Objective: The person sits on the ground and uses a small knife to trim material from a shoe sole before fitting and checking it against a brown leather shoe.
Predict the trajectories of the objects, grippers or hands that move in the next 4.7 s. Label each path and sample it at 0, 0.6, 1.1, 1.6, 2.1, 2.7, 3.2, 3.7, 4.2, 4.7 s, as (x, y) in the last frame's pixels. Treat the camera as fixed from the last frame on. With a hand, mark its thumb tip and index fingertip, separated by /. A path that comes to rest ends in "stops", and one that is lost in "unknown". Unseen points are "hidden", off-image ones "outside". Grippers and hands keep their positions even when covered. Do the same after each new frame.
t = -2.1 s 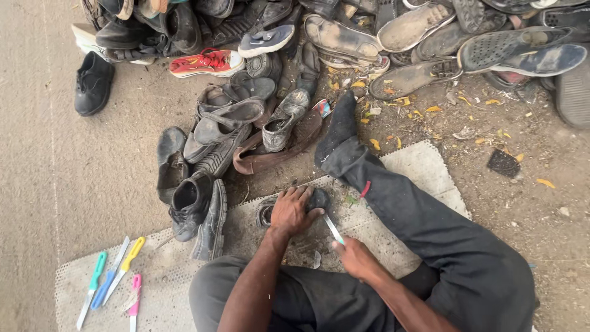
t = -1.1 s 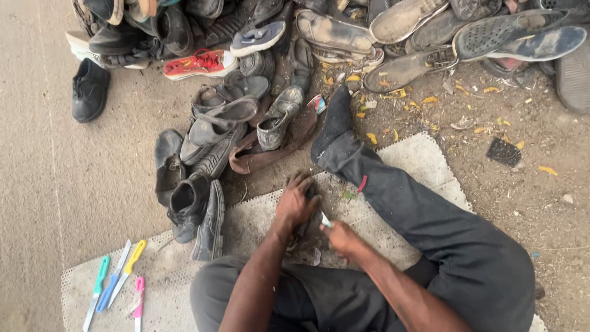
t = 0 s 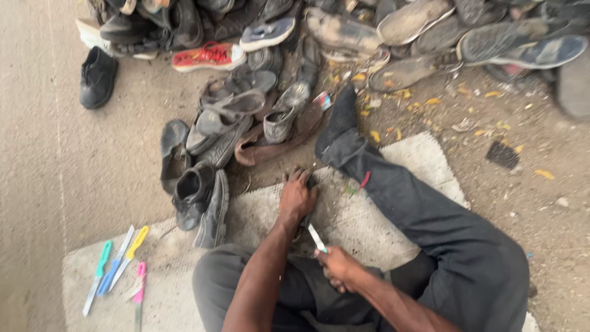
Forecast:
teal-handled knife: (318, 241) (312, 257) (358, 247) (340, 235) (353, 216) (467, 174) (437, 184) outside (268, 120) (299, 199)
small black shoe: (302, 212) (304, 213) (307, 212) (306, 218) (312, 204) (360, 199) (407, 193) hidden hidden hidden
dusty grey shoe: (287, 112) (287, 112) (287, 112) (287, 112) (287, 112) (287, 112) (287, 112) (287, 112) (284, 108) (297, 177)
black lace-up shoe: (214, 210) (214, 210) (214, 210) (214, 210) (214, 210) (214, 210) (214, 210) (214, 210) (232, 215) (237, 210)
left hand: (317, 189)/(310, 171) (319, 187)/(300, 165) (299, 190)/(282, 177) (472, 244)/(449, 187) (322, 224)/(298, 209) (376, 247)/(356, 210) (283, 198)/(272, 187) (260, 181)/(252, 178) (270, 176)/(263, 175) (298, 205)/(283, 179)
right hand: (317, 250)/(324, 261) (311, 268)/(317, 278) (361, 261)/(366, 265) (351, 241)/(357, 240) (341, 219)/(341, 222) (389, 179)/(388, 181) (415, 193)/(420, 195) (531, 13)/(502, 25) (287, 126)/(282, 111) (302, 204)/(297, 188)

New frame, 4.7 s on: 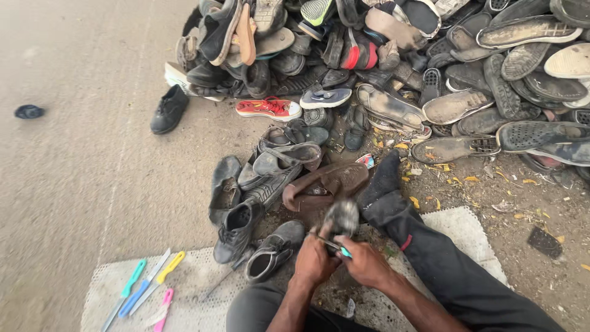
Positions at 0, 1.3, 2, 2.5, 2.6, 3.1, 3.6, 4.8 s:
teal-handled knife: (337, 247) (349, 262) (349, 274) (342, 269) (342, 268) (339, 276) (342, 282) (353, 271)
dusty grey shoe: (337, 226) (343, 236) (342, 233) (347, 241) (347, 240) (346, 232) (350, 237) (327, 230)
left hand: (336, 254)/(324, 226) (336, 258)/(335, 257) (333, 256)/(330, 251) (333, 253)/(332, 250) (334, 253)/(333, 249) (335, 247)/(331, 245) (338, 250)/(334, 247) (353, 258)/(352, 252)
right hand: (341, 253)/(337, 236) (354, 275)/(359, 276) (351, 284)/(356, 286) (341, 278)/(339, 286) (342, 277)/(339, 284) (337, 289)/(336, 298) (337, 296)/(337, 302) (350, 277)/(351, 288)

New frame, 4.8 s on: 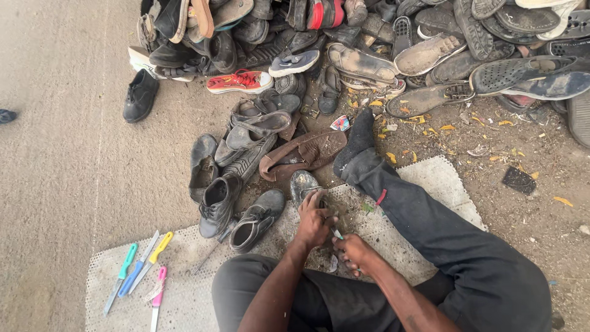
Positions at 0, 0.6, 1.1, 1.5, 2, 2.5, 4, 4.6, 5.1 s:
teal-handled knife: (337, 234) (340, 238) (336, 251) (335, 244) (338, 244) (351, 241) (353, 224) (339, 246) (347, 234)
dusty grey shoe: (309, 198) (311, 202) (311, 199) (310, 201) (308, 198) (314, 198) (318, 210) (314, 212) (319, 204)
left hand: (336, 222)/(335, 217) (339, 221)/(338, 212) (340, 214)/(337, 210) (339, 210)/(336, 206) (334, 196)/(333, 198) (340, 221)/(341, 215) (345, 204)/(343, 198) (337, 195)/(332, 192) (338, 197)/(329, 190)
right hand: (335, 239)/(336, 250) (334, 243)/(336, 252) (332, 254)/(331, 264) (334, 251)/(333, 262) (333, 245)/(331, 257) (350, 252)/(349, 259) (352, 234)/(356, 248) (338, 250)/(339, 260) (347, 242)/(350, 250)

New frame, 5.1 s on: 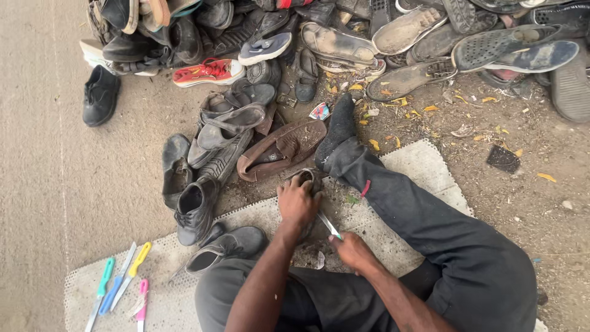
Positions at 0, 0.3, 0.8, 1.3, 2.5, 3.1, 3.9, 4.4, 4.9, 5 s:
teal-handled knife: (332, 229) (325, 225) (330, 214) (320, 207) (322, 233) (327, 240) (326, 257) (335, 232) (335, 252) (333, 249)
dusty grey shoe: (301, 201) (300, 200) (298, 198) (297, 198) (298, 203) (296, 202) (296, 204) (290, 218) stops
left hand: (320, 192)/(310, 185) (311, 187)/(304, 183) (309, 184)/(303, 187) (308, 183)/(300, 186) (318, 198)/(301, 185) (310, 191)/(293, 184) (309, 188)/(288, 185) (313, 208)/(299, 195) (319, 215)/(309, 205) (320, 215)/(309, 208)
right hand: (332, 237)/(336, 244) (324, 236)/(328, 246) (330, 223)/(336, 233) (316, 212)/(323, 221) (321, 238)/(327, 251) (323, 245)/(327, 260) (322, 265)/(324, 277) (334, 240)/(341, 243) (334, 259)/(341, 268) (330, 256)/(337, 264)

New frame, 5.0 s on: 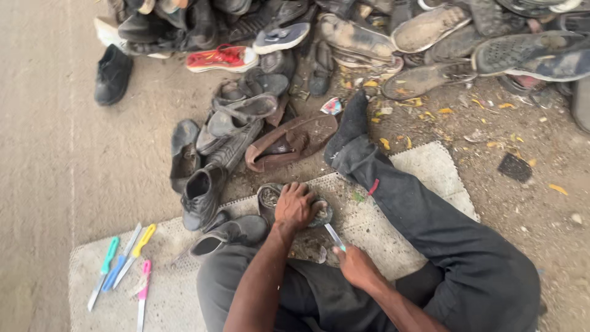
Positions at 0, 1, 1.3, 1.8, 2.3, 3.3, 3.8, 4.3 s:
teal-handled knife: (336, 238) (346, 209) (344, 221) (339, 222) (342, 209) (338, 238) (343, 217) (341, 221)
dusty grey shoe: (295, 206) (298, 205) (297, 206) (299, 207) (312, 212) (315, 213) (321, 216) (320, 216)
left hand: (325, 203)/(315, 196) (330, 209)/(314, 182) (327, 206)/(315, 182) (326, 201)/(310, 181) (337, 190)/(328, 171) (323, 179)/(325, 170) (341, 191)/(321, 193) (326, 188)/(322, 187)
right hand: (333, 244)/(339, 253) (344, 213)/(350, 223) (342, 229)/(345, 235) (338, 232)/(339, 239) (341, 215)/(346, 222) (338, 247)/(341, 256) (342, 221)/(345, 232) (341, 228)/(340, 235)

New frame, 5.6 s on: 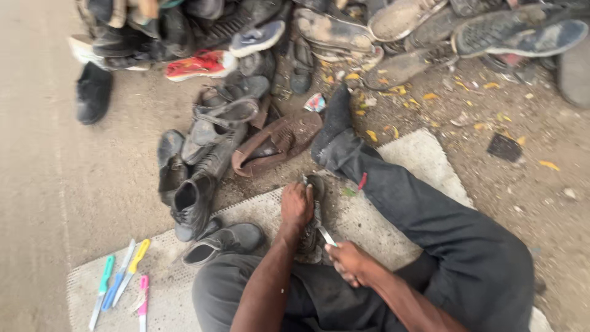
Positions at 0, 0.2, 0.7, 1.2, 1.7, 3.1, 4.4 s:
teal-handled knife: (328, 238) (321, 234) (325, 243) (327, 245) (340, 208) (333, 201) (356, 184)
dusty grey shoe: (311, 219) (309, 220) (310, 219) (307, 217) (302, 207) (298, 204) (313, 206)
left hand: (309, 186)/(306, 189) (310, 187)/(307, 189) (308, 185)/(305, 189) (287, 176)/(293, 185) (313, 203)/(292, 187) (274, 187)/(268, 181) (310, 234)/(295, 202)
right hand: (324, 242)/(331, 256) (319, 241)/(324, 255) (322, 248)/(329, 262) (326, 252)/(333, 249) (339, 214)/(343, 208) (349, 221)/(348, 215) (345, 199)/(354, 194)

